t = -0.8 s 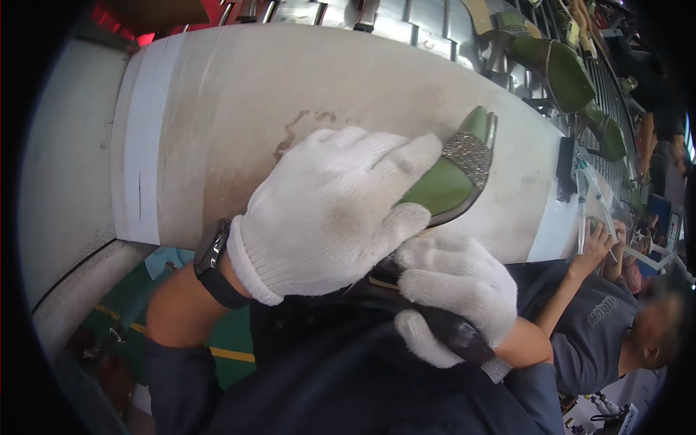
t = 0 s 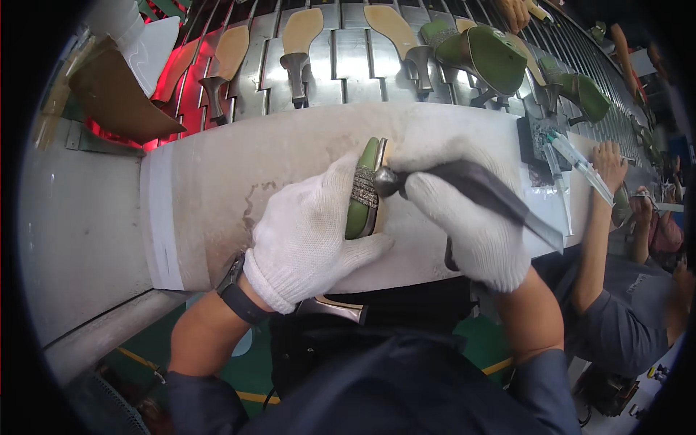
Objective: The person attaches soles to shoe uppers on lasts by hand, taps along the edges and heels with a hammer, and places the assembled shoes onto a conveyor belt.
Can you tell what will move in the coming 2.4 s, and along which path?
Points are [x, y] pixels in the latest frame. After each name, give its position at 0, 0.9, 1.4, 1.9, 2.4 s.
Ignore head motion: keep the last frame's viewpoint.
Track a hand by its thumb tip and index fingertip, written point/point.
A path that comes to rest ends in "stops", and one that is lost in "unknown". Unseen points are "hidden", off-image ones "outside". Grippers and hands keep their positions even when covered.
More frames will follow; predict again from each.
silver high-heeled sandal on green last: [362, 215] [350, 299] [243, 243] [254, 230] [249, 227]
black shoemaker's hammer: [473, 187] [497, 422] [413, 338] [394, 273] [371, 325]
left hand: [377, 233]/[359, 153] [390, 290]/[373, 214] [338, 302]/[308, 274] [336, 286]/[281, 259] [307, 272]/[297, 260]
right hand: [407, 182]/[401, 163] outside/[450, 349] [376, 336]/[357, 314] [368, 279]/[334, 264] [335, 323]/[331, 308]

